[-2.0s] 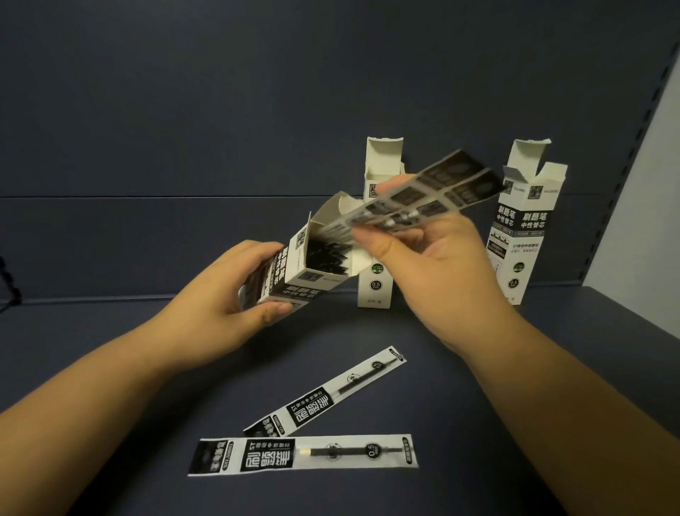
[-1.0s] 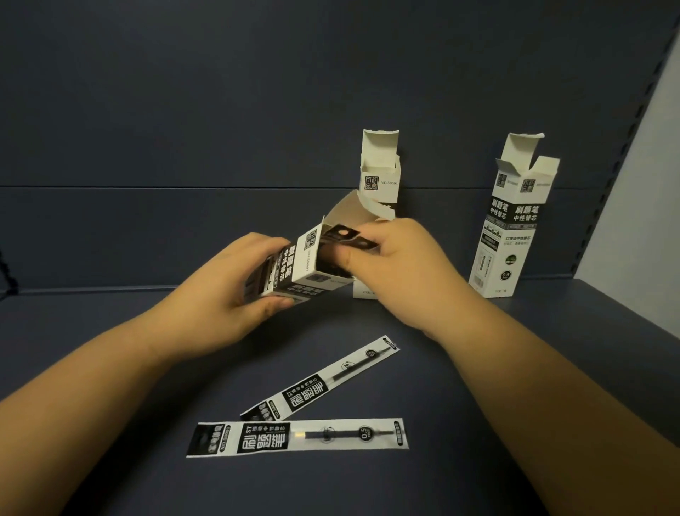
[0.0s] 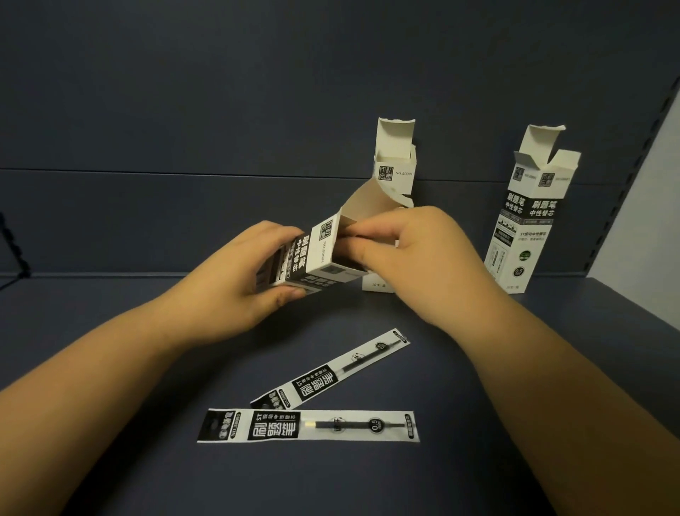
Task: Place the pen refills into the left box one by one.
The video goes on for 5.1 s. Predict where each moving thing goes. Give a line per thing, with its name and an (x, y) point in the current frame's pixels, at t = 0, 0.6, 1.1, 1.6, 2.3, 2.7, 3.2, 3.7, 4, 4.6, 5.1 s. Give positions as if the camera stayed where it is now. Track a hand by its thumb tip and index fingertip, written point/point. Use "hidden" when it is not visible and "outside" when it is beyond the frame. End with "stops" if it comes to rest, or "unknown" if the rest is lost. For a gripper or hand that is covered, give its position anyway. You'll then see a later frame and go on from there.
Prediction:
white and black pen refill box: (310, 257) (299, 240) (300, 240) (303, 241) (301, 241) (297, 241) (297, 238) (298, 243) (301, 244) (304, 249) (303, 250)
pair of packaged pen refills: (320, 399) (320, 399) (326, 383) (340, 372) (332, 322) (354, 271) (378, 217) (446, 151) (486, 131) (455, 148) (432, 162)
left hand: (304, 291)/(310, 241) (289, 278)/(288, 221) (288, 276)/(289, 220) (288, 277)/(290, 222) (294, 279)/(293, 219) (290, 274)/(289, 221) (284, 275)/(286, 218) (292, 273)/(293, 222) (289, 278)/(295, 225) (293, 283)/(298, 231) (292, 282)/(302, 230)
right hand: (336, 239)/(322, 231) (335, 296)/(351, 304) (327, 413)/(307, 359) (341, 382)/(321, 340) (352, 336)/(332, 333) (352, 309)/(333, 283) (360, 254)/(348, 238) (416, 176)/(410, 168) (435, 154)/(442, 150) (408, 175)/(419, 162) (396, 182)/(402, 167)

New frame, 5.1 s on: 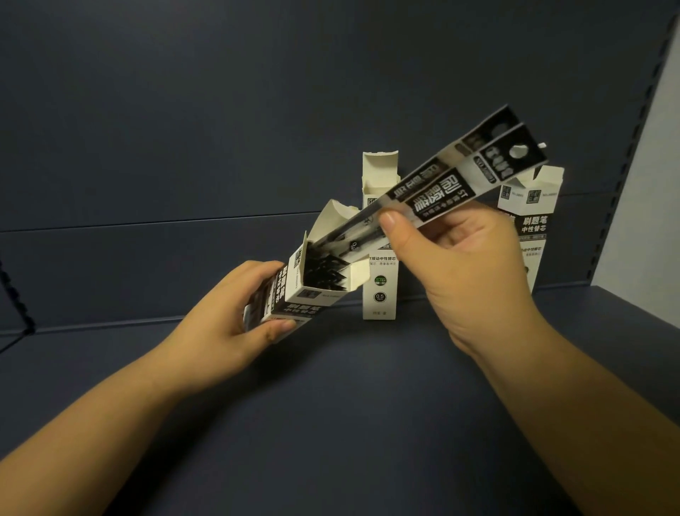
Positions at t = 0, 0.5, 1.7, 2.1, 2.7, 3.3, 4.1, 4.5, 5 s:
white and black pen refill box: (297, 289) (303, 295) (306, 294) (323, 301) (314, 281) (328, 320) (331, 321) (311, 293) (276, 268)
pair of packaged pen refills: (412, 200) (354, 267) (339, 262) hidden hidden hidden hidden hidden hidden
left hand: (289, 324)/(295, 269) (298, 325)/(304, 275) (302, 330)/(308, 275) (310, 337)/(317, 284) (315, 316)/(306, 242) (331, 327)/(309, 222) (335, 322)/(317, 237) (314, 313)/(295, 243) (272, 309)/(272, 268)
right hand: (381, 220)/(383, 208) (329, 281)/(336, 249) (345, 268)/(332, 257) (337, 291)/(317, 290) (348, 261)/(355, 200) (328, 275)/(328, 222) (342, 254)/(337, 231) (319, 307)/(321, 267) (288, 317)/(290, 309)

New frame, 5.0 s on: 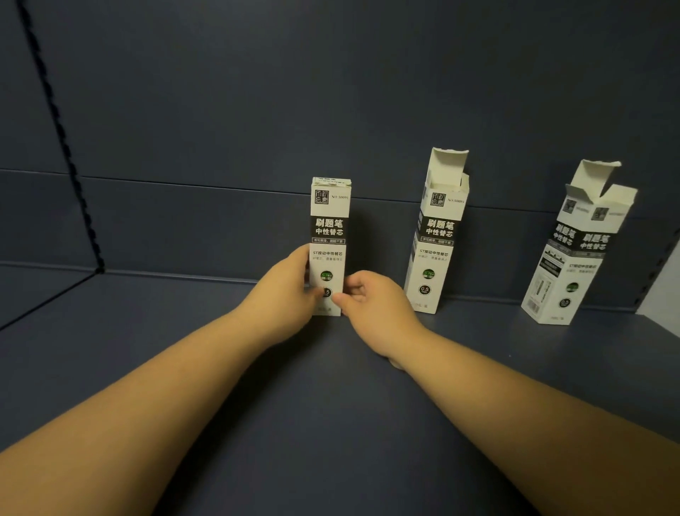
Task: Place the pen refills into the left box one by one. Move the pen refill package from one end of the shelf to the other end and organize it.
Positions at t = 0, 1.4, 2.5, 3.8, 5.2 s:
white and black pen refill box: (329, 247) (316, 233) stops
left hand: (322, 284)/(327, 246) (304, 328)/(283, 287) unknown
right hand: (335, 294)/(337, 287) (431, 356)/(429, 338) unknown

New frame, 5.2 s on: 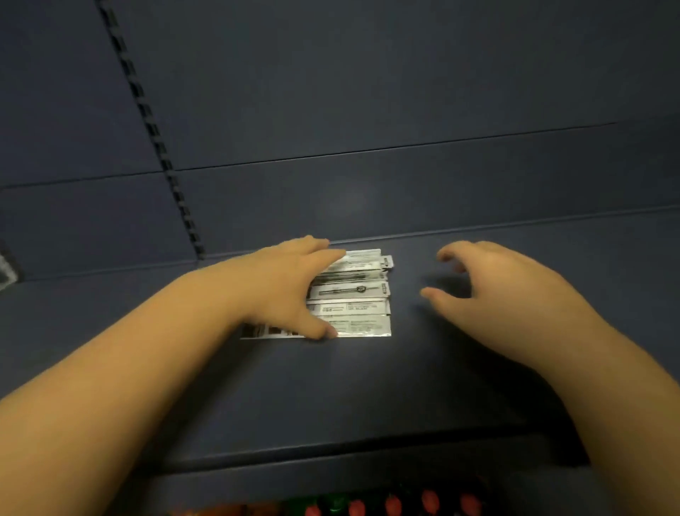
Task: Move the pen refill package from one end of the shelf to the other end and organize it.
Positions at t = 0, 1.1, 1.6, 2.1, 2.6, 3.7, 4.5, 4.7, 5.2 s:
large bundle of packaged pen refills: (319, 296) (322, 275) (326, 282) (529, 277) hidden hidden outside outside outside
left hand: (332, 333)/(345, 245) (308, 291)/(318, 272) (318, 297)/(319, 282) (603, 310)/(593, 274) unknown
right hand: (421, 285)/(432, 248) (400, 351)/(433, 312) (431, 402)/(475, 354) outside unknown

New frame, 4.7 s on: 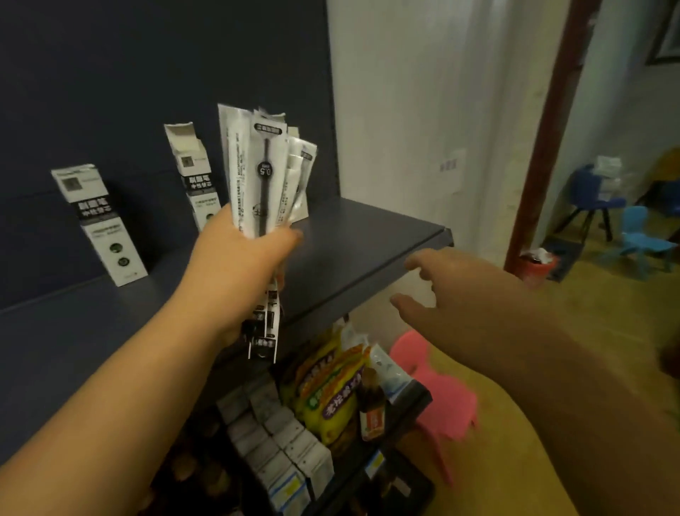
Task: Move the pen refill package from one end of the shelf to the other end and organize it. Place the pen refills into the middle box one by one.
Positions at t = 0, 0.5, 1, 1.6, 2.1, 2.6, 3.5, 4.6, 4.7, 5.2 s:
white and black pen refill box: (198, 186) (198, 186) (198, 186) (198, 186) (198, 186) (198, 186) (181, 177) (168, 209) stops
large bundle of packaged pen refills: (265, 229) (213, 242) (237, 267) (255, 270) (256, 282) stops
left hand: (296, 231)/(289, 219) (236, 245)/(230, 228) (265, 276)/(256, 250) (283, 277)/(257, 243) (250, 233)/(234, 240) (222, 210)/(174, 204) (208, 184)/(170, 158) (196, 219)/(168, 191) stops
right hand: (387, 290)/(397, 261) (300, 245)/(303, 222) (289, 225)/(280, 203) (290, 262)/(258, 228) (259, 264)/(218, 229) (235, 254)/(217, 240) (236, 253)/(220, 254) (238, 247)/(225, 253) (240, 245)/(232, 254) (239, 240)/(229, 247)

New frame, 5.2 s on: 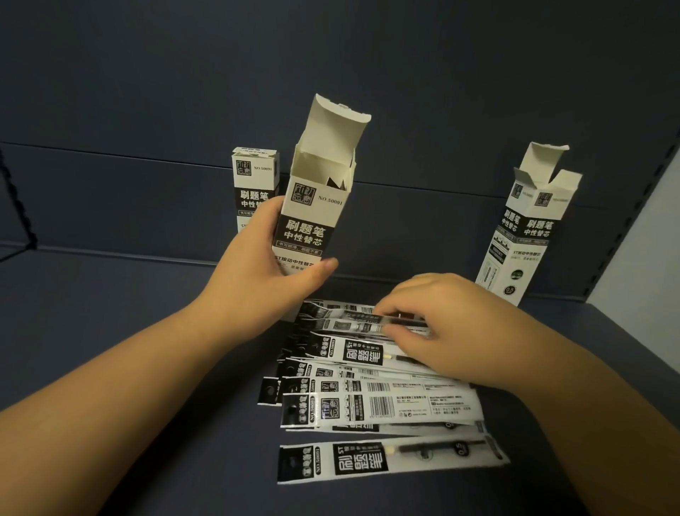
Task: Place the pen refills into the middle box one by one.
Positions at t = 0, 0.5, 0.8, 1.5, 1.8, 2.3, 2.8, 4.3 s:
white and black pen refill box: (306, 234) (308, 236) (310, 240) (319, 241) (330, 250) (345, 252) (346, 258) (334, 244)
small bunch of packaged pen refills: (377, 322) (429, 238) (446, 224) (472, 221) (519, 194) (528, 198) (486, 213) hidden
left hand: (337, 262)/(317, 207) (338, 266)/(318, 211) (339, 269)/(319, 213) (346, 280)/(333, 219) (348, 292)/(345, 226) (354, 301)/(360, 231) (352, 300)/(356, 233) (352, 285)/(342, 222)
right hand: (380, 320)/(363, 319) (418, 259)/(420, 279) (427, 238)/(404, 231) (463, 212)/(433, 222) (511, 187)/(500, 178) (485, 193)/(481, 196) (449, 209)/(430, 222) (388, 328)/(376, 312)

